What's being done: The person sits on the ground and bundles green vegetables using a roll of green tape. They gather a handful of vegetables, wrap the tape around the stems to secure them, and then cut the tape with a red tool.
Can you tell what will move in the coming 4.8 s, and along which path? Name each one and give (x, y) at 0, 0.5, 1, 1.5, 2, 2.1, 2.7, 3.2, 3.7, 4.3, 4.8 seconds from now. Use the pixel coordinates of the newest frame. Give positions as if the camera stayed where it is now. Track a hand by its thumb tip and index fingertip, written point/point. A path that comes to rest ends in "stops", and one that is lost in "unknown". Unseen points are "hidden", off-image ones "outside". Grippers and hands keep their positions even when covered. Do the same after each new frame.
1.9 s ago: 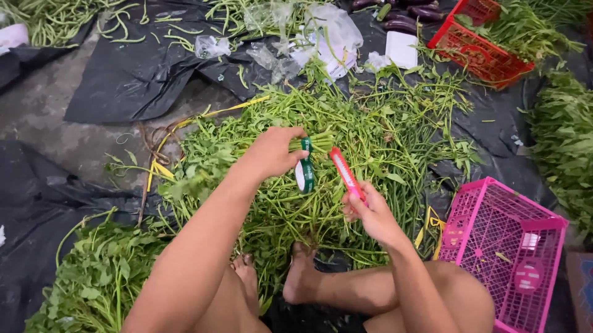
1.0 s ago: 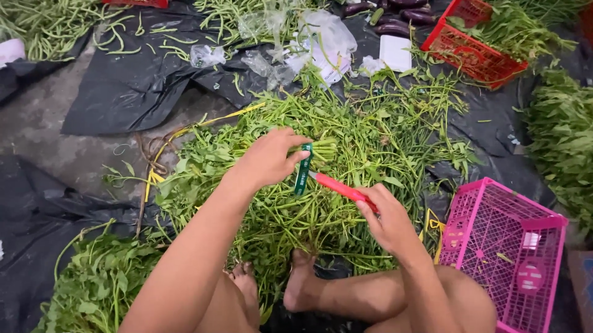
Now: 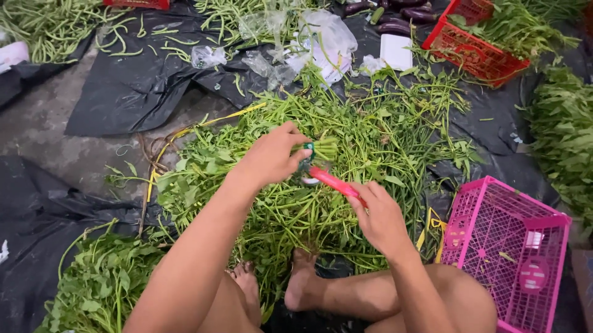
bundle of leafy green stems: (298, 151) (287, 139) (297, 166) (310, 168) (314, 169) (316, 170) (314, 173) (310, 173) (310, 179) (332, 188) (337, 186)
roll of green tape: (309, 174) (442, 210) stops
left hand: (307, 151)/(308, 143) (292, 139)/(291, 131) (302, 166)/(303, 158) (315, 166)/(315, 162) (319, 170)/(320, 163) (322, 171)/(321, 164) (316, 175)/(318, 166) (315, 174)/(315, 163) (309, 180)/(314, 170) (329, 191)/(338, 186) (339, 191)/(343, 184)
right hand: (350, 196)/(348, 185) (356, 194)/(350, 188) (341, 181)/(351, 180) (394, 159)/(417, 151) (427, 162)/(459, 157) (426, 164)/(460, 160) (448, 163)/(492, 161) (410, 184)/(421, 179) (391, 179)/(395, 170) (389, 304)/(392, 296) (376, 320)/(379, 307)

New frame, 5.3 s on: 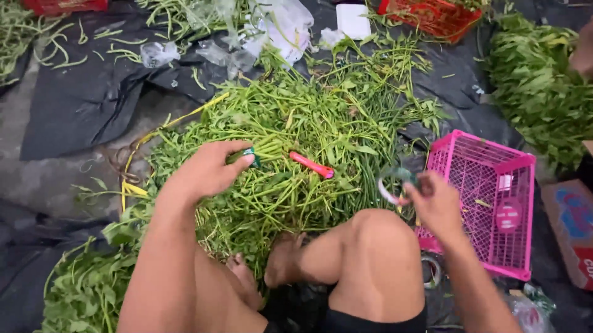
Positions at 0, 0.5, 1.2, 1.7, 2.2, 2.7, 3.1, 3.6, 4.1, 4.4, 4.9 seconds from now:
bundle of leafy green stems: (248, 156) (247, 162) (247, 151) (248, 143) (224, 125) (228, 131) (234, 127) (241, 130) (231, 125) (220, 129) (236, 139)
roll of green tape: (396, 186) (321, 156) (300, 134) (301, 132) (306, 184) (288, 183) (299, 154) (295, 153) (290, 281) hidden hidden
left hand: (246, 159)/(251, 149) (243, 162)/(251, 156) (247, 153)/(251, 146) (245, 143)/(250, 135) (218, 120)/(227, 115) (246, 134)/(233, 138) (247, 129)/(238, 138) (249, 133)/(237, 128) (246, 130)/(229, 139) (234, 130)/(214, 125) (254, 145)/(229, 132)
right hand: (406, 188)/(415, 180) (331, 151)/(335, 153) (311, 127)/(315, 131) (313, 124)/(317, 129) (306, 175)/(309, 168) (296, 172)/(301, 171) (312, 151)/(312, 150) (312, 143)/(314, 134) (288, 266)/(286, 264) (356, 135)/(418, 107) (350, 163)/(355, 142)

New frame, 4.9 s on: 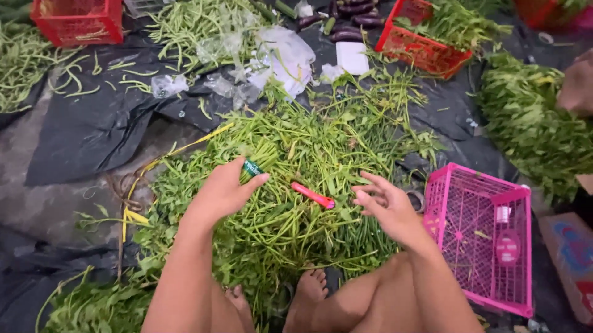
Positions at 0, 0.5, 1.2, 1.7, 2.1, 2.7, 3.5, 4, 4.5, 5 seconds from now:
bundle of leafy green stems: (251, 170) (263, 181) (244, 223) (239, 233) (226, 257) (189, 263) (257, 187) (251, 202) (262, 206) (230, 187)
roll of green tape: (414, 200) (414, 200) (414, 200) (414, 200) (414, 200) (416, 204) (305, 208) (276, 212) (262, 227) (237, 203)
left hand: (269, 176)/(244, 163) (275, 191)/(265, 178) (257, 230)/(246, 234) (257, 238)/(243, 232) (242, 260)/(235, 266) (206, 262)/(199, 255) (280, 205)/(271, 176) (270, 215)/(274, 203) (261, 225)/(262, 216) (249, 198)/(253, 189)
right hand: (359, 193)/(362, 172) (384, 239)/(387, 235) (413, 278)/(419, 265) (397, 248)/(404, 241) (408, 222)/(417, 216) (422, 219)/(420, 219) (336, 199)/(325, 181) (347, 306)/(350, 257) (458, 280)/(456, 265) (358, 265)/(355, 238)

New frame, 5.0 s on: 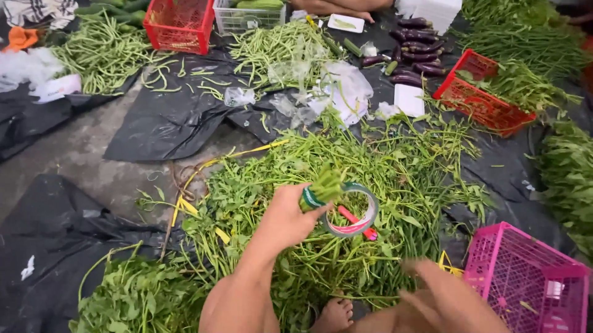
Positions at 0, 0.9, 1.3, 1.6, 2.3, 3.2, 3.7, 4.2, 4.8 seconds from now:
bundle of leafy green stems: (312, 197) (310, 195) (322, 202) (313, 197) (321, 208) (327, 214) (328, 219) (326, 218) (343, 219)
roll of green tape: (350, 209) (374, 194) (362, 207) (361, 208) (363, 225) (355, 235) (352, 242) (348, 243) (349, 199)
left hand: (328, 210)/(332, 203) (338, 203)/(332, 194) (352, 212)/(323, 214) (339, 211)/(331, 209) (345, 226)/(351, 199) (340, 242)/(337, 222) (340, 245)/(335, 228) (342, 242)/(339, 226) (362, 239)/(351, 209)
right hand: (406, 298)/(405, 271) (378, 208)/(375, 201) (374, 215)/(375, 205) (374, 217)/(373, 206) (371, 225)/(354, 216) (366, 238)/(364, 235) (350, 256)/(349, 243) (347, 253)/(355, 240) (357, 230)/(368, 210)

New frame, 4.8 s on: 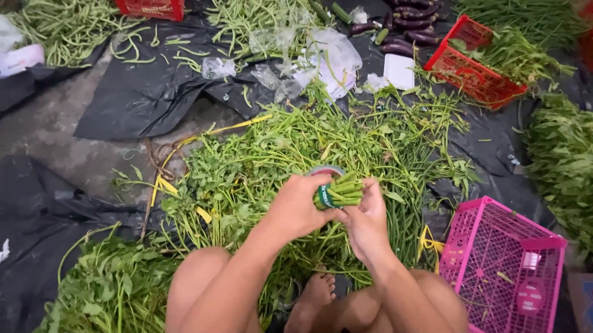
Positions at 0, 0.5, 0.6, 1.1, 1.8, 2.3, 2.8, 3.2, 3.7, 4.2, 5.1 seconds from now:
bundle of leafy green stems: (327, 196) (322, 190) (320, 193) (310, 194) (302, 263) (309, 265) (291, 252) (301, 229) (273, 227) (280, 234) (281, 234)
roll of green tape: (326, 178) (321, 169) (318, 171) (322, 178) hidden hidden (305, 238) (315, 213) (299, 208) (308, 222) (300, 225)
left hand: (346, 217)/(336, 185) (325, 211)/(328, 178) (322, 210)/(327, 179) (324, 210)/(327, 179) (314, 272)/(305, 256) (311, 282)/(306, 258) (307, 258)/(288, 242) (316, 241)/(308, 221) (289, 234)/(285, 222) (298, 241)/(295, 232) (294, 243)/(291, 233)
right hand: (343, 207)/(354, 186) (349, 196)/(345, 172) (343, 188)/(346, 174) (347, 184)/(343, 182) (317, 247)/(315, 241) (321, 251)/(321, 246) (318, 236)/(316, 234) (331, 213)/(329, 210) (322, 217)/(322, 207) (322, 223)/(321, 208) (315, 227)/(314, 229)

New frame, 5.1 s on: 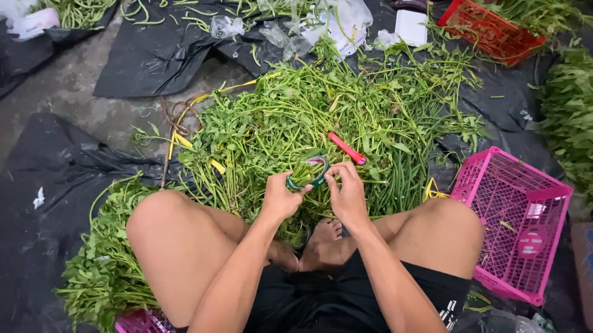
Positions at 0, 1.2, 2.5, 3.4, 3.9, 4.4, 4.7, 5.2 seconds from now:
roll of green tape: (314, 172) (315, 173) (317, 172) (315, 176) (316, 176) (316, 177) (319, 177) (326, 176)

